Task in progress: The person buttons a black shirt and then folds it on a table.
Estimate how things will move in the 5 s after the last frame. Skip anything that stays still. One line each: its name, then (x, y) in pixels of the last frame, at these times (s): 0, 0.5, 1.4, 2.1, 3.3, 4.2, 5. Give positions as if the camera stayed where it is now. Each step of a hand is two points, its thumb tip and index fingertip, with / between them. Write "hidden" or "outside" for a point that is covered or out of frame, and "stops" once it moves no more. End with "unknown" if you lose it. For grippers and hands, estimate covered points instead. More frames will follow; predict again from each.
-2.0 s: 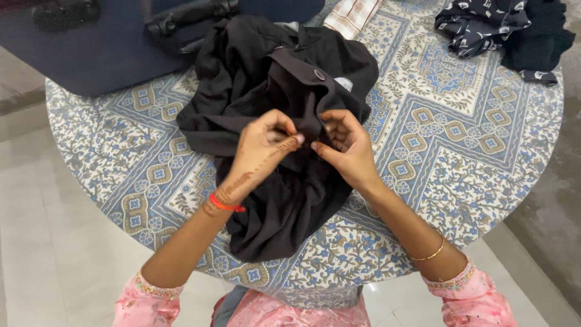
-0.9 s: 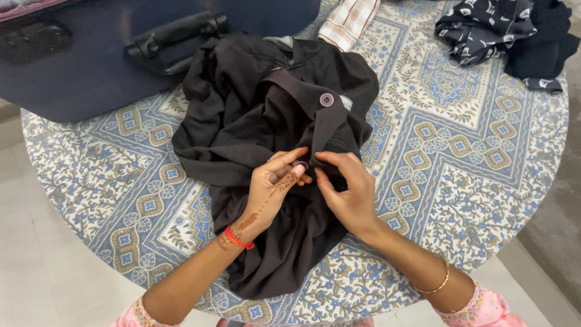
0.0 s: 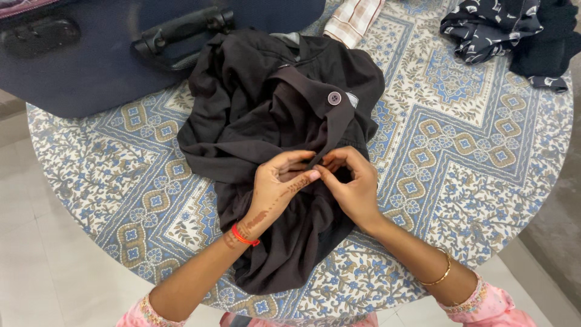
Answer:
black button-up shirt: (281, 153) (281, 153) (282, 156) (288, 161) (288, 167) (282, 165) (303, 100)
left hand: (312, 175)/(312, 157) (301, 160)/(293, 161) (268, 163)/(282, 144) (272, 160)/(275, 149) (265, 157)/(257, 116) (313, 147)/(309, 135) (221, 134)/(178, 100)
right hand: (318, 167)/(325, 160) (308, 174)/(317, 163) (365, 121)/(384, 103) (378, 133)/(374, 121) (372, 133)/(357, 124) (328, 166)/(314, 105) (375, 112)/(374, 76)

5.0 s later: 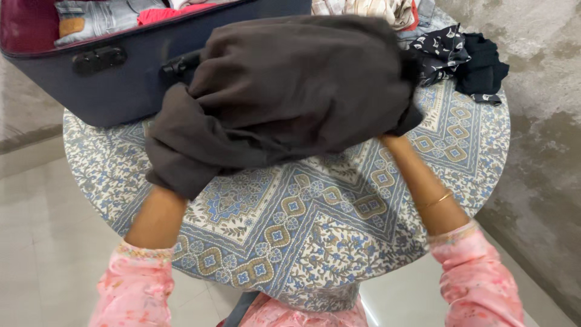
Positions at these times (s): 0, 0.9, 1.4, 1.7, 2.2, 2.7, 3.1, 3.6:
black button-up shirt: (286, 95) (286, 135) (284, 148) (280, 150) (280, 149) (282, 141) (284, 142) (304, 134)
left hand: (225, 114)/(195, 93) (228, 170)/(223, 147) (196, 240)/(200, 232) (259, 205)/(265, 198) (339, 76)/(336, 56) (305, 22)/(299, 13) (368, 105)/(385, 88) (394, 72)/(393, 71)
right hand: (344, 107)/(342, 82) (433, 143)/(419, 113) (407, 148)/(408, 140) (395, 166)/(414, 142) (399, 175)/(408, 162) (400, 173)/(410, 159) (421, 171)/(419, 169) (445, 149)/(447, 141)

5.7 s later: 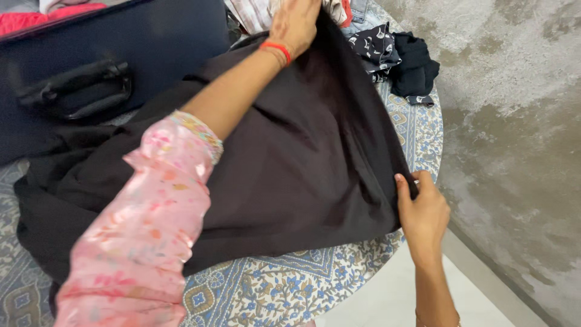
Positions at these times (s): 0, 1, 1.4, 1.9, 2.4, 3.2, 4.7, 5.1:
black button-up shirt: (231, 168) (211, 181) (208, 177) (204, 188) (202, 195) (202, 195) (199, 190) (202, 189)
left hand: (313, 31)/(320, 2) (274, 169)/(286, 142) (220, 280)/(233, 226) (209, 295)/(219, 280) (206, 312)/(211, 297) (52, 283)/(33, 265) (89, 239)/(72, 226) (36, 284)/(29, 272)
right hand: (398, 179)/(409, 181) (336, 256)/(331, 210) (367, 230)/(341, 212) (380, 227)/(360, 218) (386, 217)/(377, 218) (70, 262)/(88, 213) (191, 181)/(199, 131) (183, 191)/(186, 176)

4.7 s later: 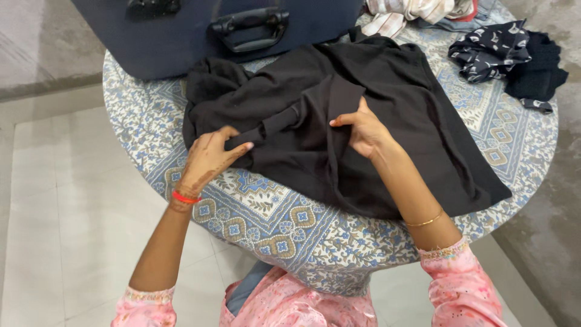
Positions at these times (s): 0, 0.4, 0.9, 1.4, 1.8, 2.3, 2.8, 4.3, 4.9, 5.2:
black button-up shirt: (336, 132) (338, 132) (340, 132) (338, 129) (332, 125) (327, 120) (327, 112) (327, 148) (317, 146) (311, 139)
left hand: (248, 146)/(233, 134) (209, 167)/(204, 157) (330, 203)/(337, 176) (328, 218)/(338, 204) (322, 196)/(319, 167) (312, 141)/(317, 115) (348, 151)/(360, 129) (342, 99)/(345, 90) (333, 89)/(333, 68) (316, 75)/(290, 65)
right hand: (333, 122)/(343, 84) (323, 128)/(320, 120) (401, 224)/(397, 202) (493, 201)/(477, 181) (504, 191)/(489, 181) (480, 122)/(481, 119) (463, 113)/(471, 102) (480, 144)/(463, 131) (444, 90)/(443, 79) (462, 80)/(465, 77)

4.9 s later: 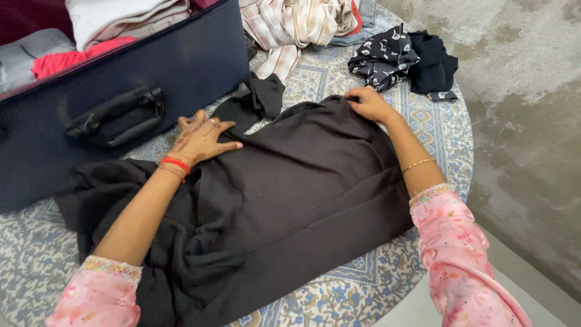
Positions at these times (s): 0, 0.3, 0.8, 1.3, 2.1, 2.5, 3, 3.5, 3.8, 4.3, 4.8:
black button-up shirt: (250, 204) (240, 201) (241, 206) (240, 198) (239, 198) (243, 198) (242, 200) (244, 200) (240, 203) (242, 220) (244, 210)
left hand: (239, 149)/(233, 125) (216, 141)/(187, 138) (238, 137)/(230, 129) (241, 119)/(237, 119) (296, 151)/(293, 125) (259, 150)/(252, 123) (251, 146)/(239, 119) (248, 140)/(232, 120) (242, 136)/(234, 125) (260, 203)/(259, 197) (289, 160)/(270, 147)
right hand: (351, 105)/(346, 94) (362, 91)/(364, 86) (342, 108)/(336, 90) (350, 89)/(348, 81) (315, 117)/(322, 91) (320, 120)/(332, 95) (325, 114)/(335, 93) (328, 104)/(329, 84) (333, 106)/(340, 93) (386, 156)/(371, 146) (358, 121)/(358, 116)

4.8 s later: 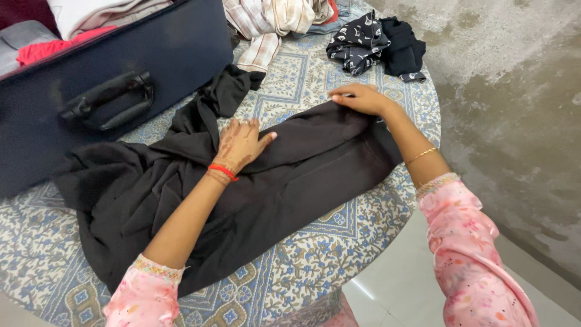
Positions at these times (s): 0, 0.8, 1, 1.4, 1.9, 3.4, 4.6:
black button-up shirt: (231, 186) (234, 187) (229, 187) (232, 183) (237, 190) (199, 200) (207, 196)
left hand: (272, 136)/(254, 125) (295, 142)/(295, 117) (305, 162)/(306, 134) (299, 166)/(297, 140) (160, 197)/(151, 180) (113, 253)/(107, 256) (162, 244)/(161, 227)
right hand: (335, 99)/(336, 97) (326, 105)/(329, 91) (308, 134)/(316, 110) (306, 136)/(314, 113) (294, 133)/(293, 115) (132, 167)/(115, 148) (162, 177)/(165, 169)

